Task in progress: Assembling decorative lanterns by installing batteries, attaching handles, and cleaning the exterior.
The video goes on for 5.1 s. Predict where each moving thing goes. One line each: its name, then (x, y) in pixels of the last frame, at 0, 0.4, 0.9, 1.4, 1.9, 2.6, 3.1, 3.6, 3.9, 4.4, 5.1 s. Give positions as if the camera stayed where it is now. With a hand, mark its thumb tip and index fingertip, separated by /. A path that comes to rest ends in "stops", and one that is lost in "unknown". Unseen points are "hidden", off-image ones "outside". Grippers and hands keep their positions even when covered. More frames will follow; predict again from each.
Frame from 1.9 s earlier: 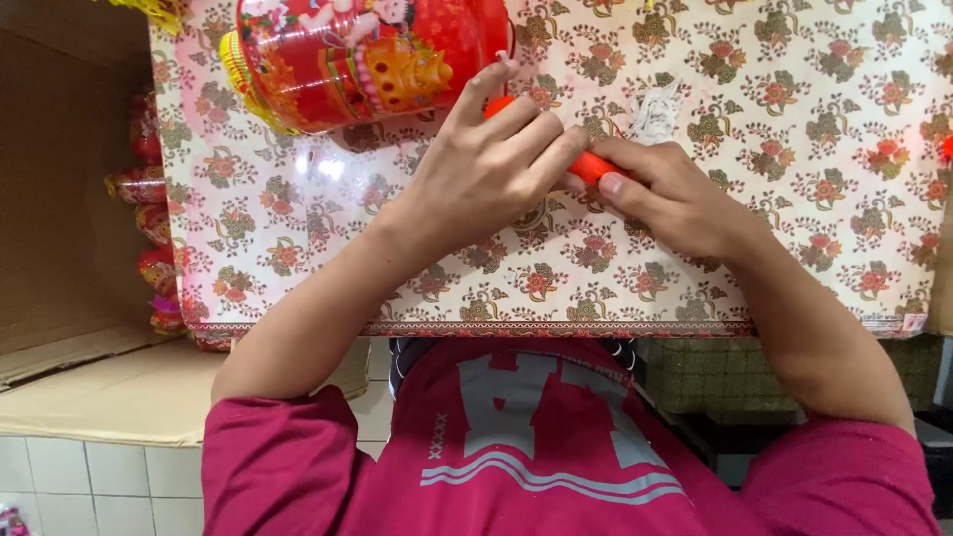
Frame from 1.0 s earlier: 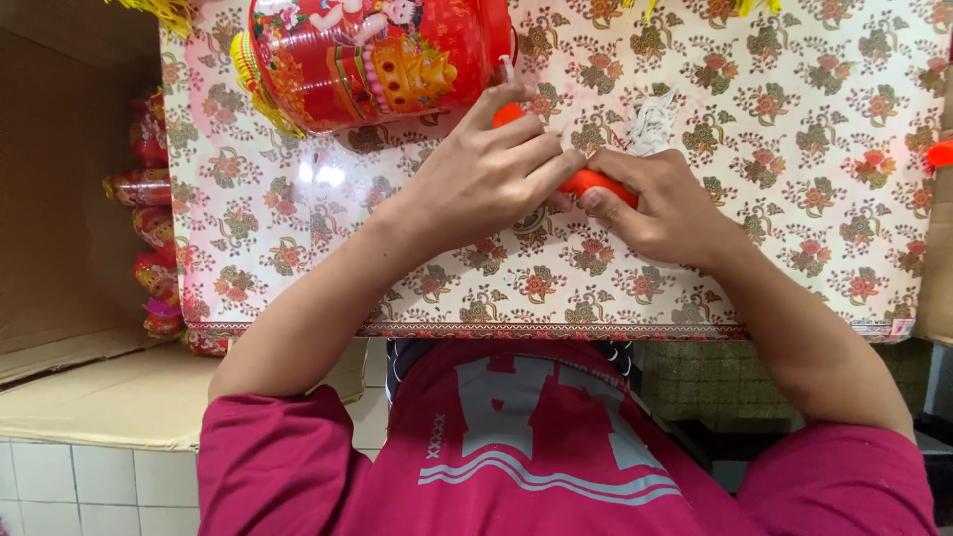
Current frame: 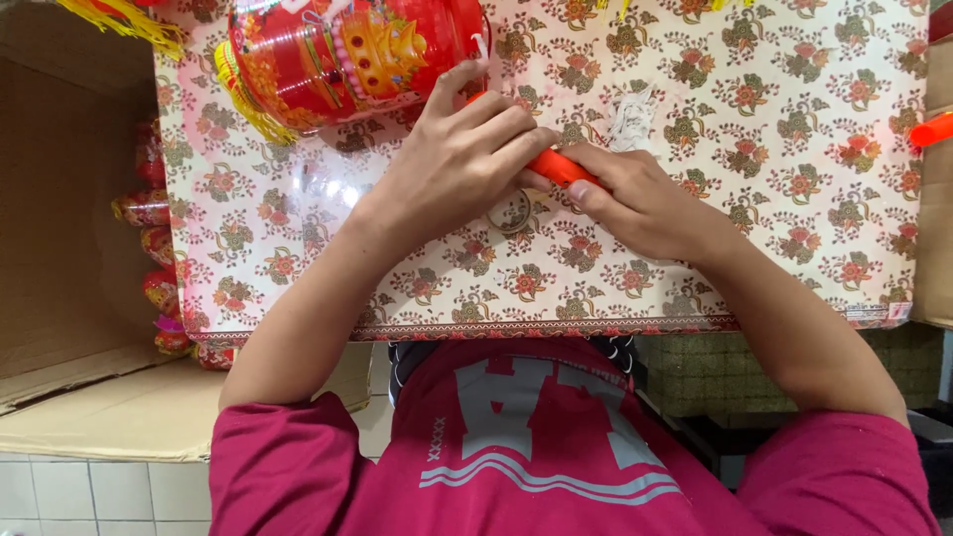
orange tube handle: (566, 171) (566, 176) (566, 178) (572, 185) (573, 182) (587, 168) (580, 171) (575, 173) (584, 163) (570, 166) (577, 162)
left hand: (556, 158)/(548, 134) (545, 168)/(542, 143) (538, 168)/(537, 148) (536, 173)/(537, 161) (540, 172)/(554, 156) (558, 163)/(553, 135) (555, 150)/(528, 153) (569, 155)/(523, 167) (576, 189)/(561, 131) (569, 155)/(526, 152) (578, 173)/(552, 141)
right hand: (568, 187)/(542, 168) (563, 189)/(545, 172) (557, 188)/(551, 186) (545, 194)/(583, 207) (553, 191)/(546, 187) (563, 169)/(567, 138) (553, 183)/(568, 145) (553, 169)/(565, 147) (566, 170)/(579, 140) (574, 177)/(560, 130) (574, 179)/(569, 142)

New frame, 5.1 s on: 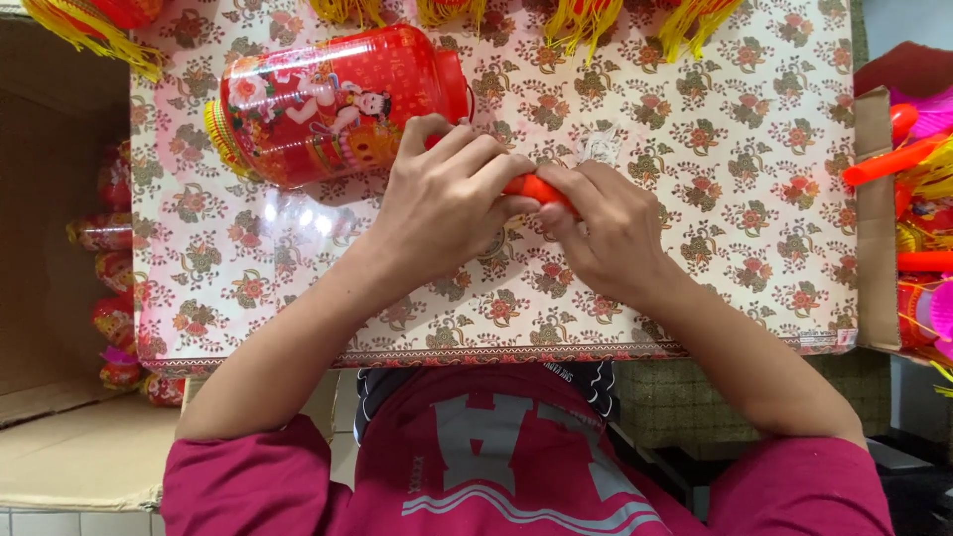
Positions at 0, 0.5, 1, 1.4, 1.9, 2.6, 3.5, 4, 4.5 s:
red decorated lantern with yellow tassel: (337, 104) (337, 104) (317, 96) (303, 112) (281, 139) (281, 152) (324, 93) stops
orange tube handle: (548, 191) (561, 202) (545, 209) (555, 200) (539, 210) (541, 189) (596, 187) (576, 188) (581, 186)
orange handle cap with wire: hidden hidden (483, 136) (484, 142) (471, 129) (481, 143) (523, 183) (526, 180) (511, 175)
left hand: (549, 200)/(524, 170) (528, 169)/(494, 208) (513, 151)/(484, 119) (517, 158)/(486, 126) (500, 147)/(460, 128) (507, 156)/(479, 138) (537, 192)/(524, 165) (532, 182)/(531, 155) (539, 195)/(529, 158)
right hand: (545, 206)/(540, 172) (533, 193)/(544, 192) (507, 223)/(491, 221) (513, 218)/(489, 219) (518, 237)/(490, 222) (479, 217)/(486, 237) (539, 177)/(540, 178) (530, 194)/(544, 161) (535, 183)/(544, 175)

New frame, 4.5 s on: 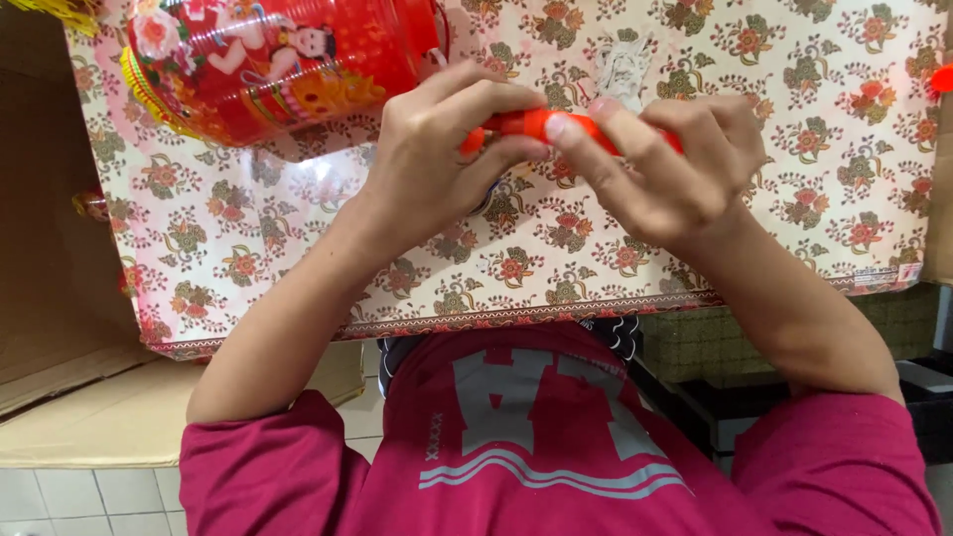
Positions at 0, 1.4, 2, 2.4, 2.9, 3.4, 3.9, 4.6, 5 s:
red decorated lantern with yellow tassel: (276, 64) (276, 64) (276, 64) (276, 64) (276, 64) (276, 64) (293, 30) (427, 46) (457, 48)
orange tube handle: (603, 131) (589, 83) (607, 58) (594, 93) (582, 130) (557, 168) (628, 19) outside outside
orange handle cap with wire: (517, 124) (468, 90) (467, 90) (494, 102) (508, 119) (537, 61) (561, 13) outside hidden
crumpled white wiping cloth: (621, 71) (621, 71) (621, 71) (621, 71) (621, 71) (621, 71) (621, 71) (616, 83) (669, 92)
left hand: (552, 146)/(537, 100) (509, 103)/(489, 59) (503, 99)/(491, 63) (517, 122)/(508, 84) (518, 120)/(518, 102) (532, 152)/(529, 162) (372, 126)/outside (410, 42)/outside (449, 57)/outside
right hand: (546, 130)/(556, 122) (724, 53)/(663, 86) (700, 66)/(638, 51) (683, 39)/(641, 115) (623, 75)/(612, 151) (586, 155)/(557, 152) (642, 35)/(656, 14) (580, 112)/(607, 55) (639, 85)/(656, 63)

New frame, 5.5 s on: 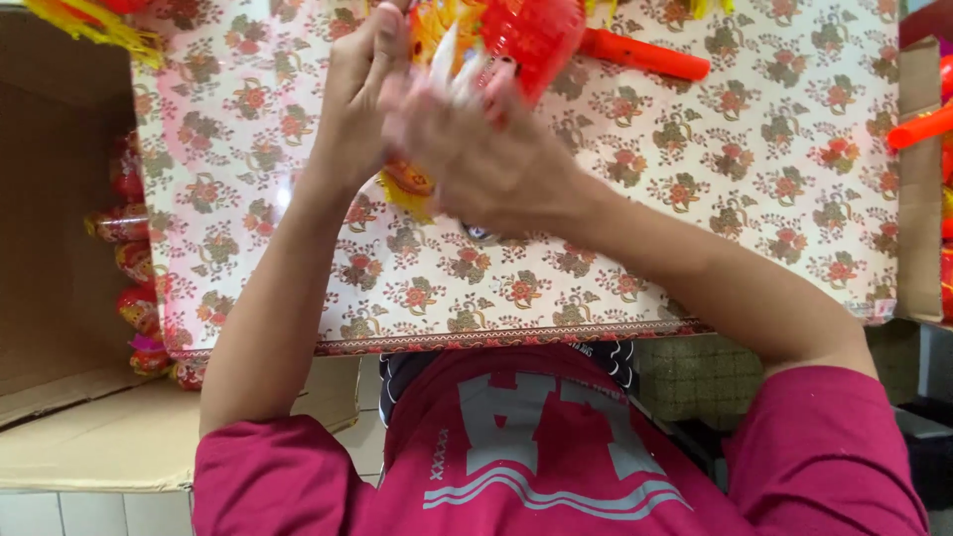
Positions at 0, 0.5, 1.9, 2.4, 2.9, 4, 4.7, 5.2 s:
red decorated lantern with yellow tassel: (476, 67) (458, 89) (519, 78) (558, 111) (533, 79) (504, 82) (500, 95) (544, 106)
crumpled white wiping cloth: (454, 71) (501, 83) (492, 147) (718, 42) (487, 171) (447, 176) (492, 184) (645, 87)
left hand: (391, 16)/(437, 41) (401, 32)/outside (453, 62)/(504, 72) (485, 94)/(491, 27) (464, 57)/(510, 58) (461, 57)/(496, 40) (428, 38)/(514, 55) (456, 52)/(495, 73)
right hand: (409, 167)/(398, 121) (547, 28)/outside (478, 168)/(454, 188) (688, 36)/outside (466, 226)/(439, 218) (483, 223)/(462, 193) (500, 247)/(486, 199) (605, 179)/(686, 6)

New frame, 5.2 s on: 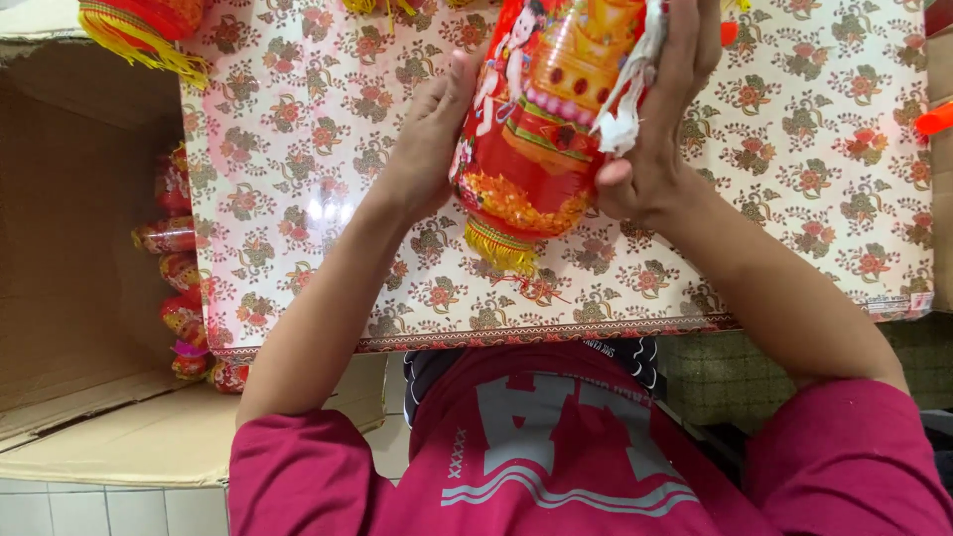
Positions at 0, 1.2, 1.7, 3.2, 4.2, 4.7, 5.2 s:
red decorated lantern with yellow tassel: (551, 112) (517, 99) (509, 117) (507, 122) (512, 117) (507, 118) (474, 104)
crumpled white wiping cloth: (631, 89) (495, 128) (577, 103) (575, 89) (549, 104) (504, 153) (466, 196)
left hand: (468, 65)/(507, 83) (480, 76)/(508, 61) (462, 63)/(515, 78) (448, 58)/(497, 72) (452, 49)/(504, 72) (479, 66)/(510, 87) (403, 26)/(480, 16)
right hand: (615, 179)/(686, 11) (495, 266)/(502, 127) (554, 187)/(614, 21) (555, 176)/(607, 23) (547, 219)/(553, 91) (511, 146)/(495, 138) (494, 274)/(473, 211)

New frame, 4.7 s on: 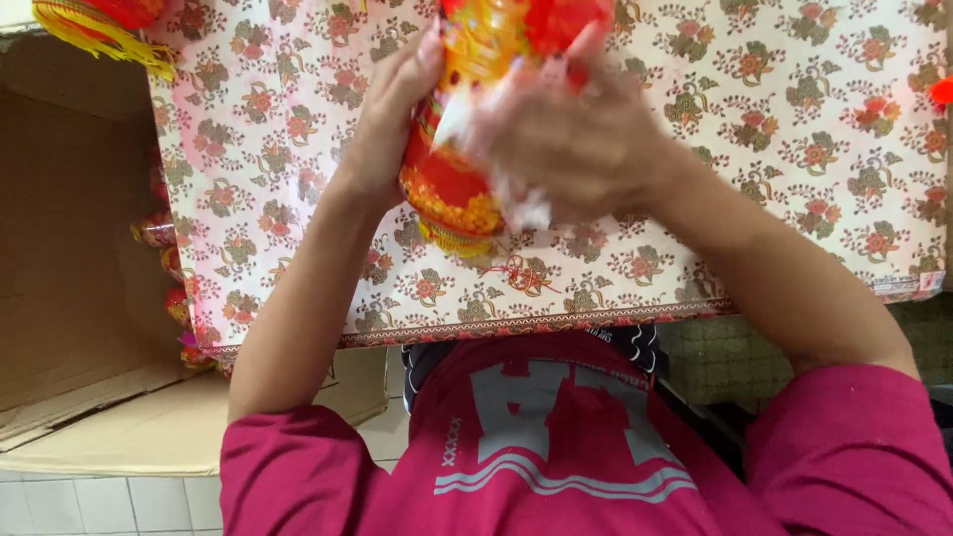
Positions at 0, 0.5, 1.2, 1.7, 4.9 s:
red decorated lantern with yellow tassel: (484, 104) (447, 91) (495, 120) (432, 94) outside
crumpled white wiping cloth: (484, 141) (446, 189) (611, 36) (646, 33) (859, 127)
left hand: (447, 49)/(488, 69) (361, 7)/outside (454, 92)/(495, 71) (360, 16)/(438, 7) outside
right hand: (492, 134)/(473, 125) (480, 269)/(454, 205) (599, 29)/(614, 12) outside unknown

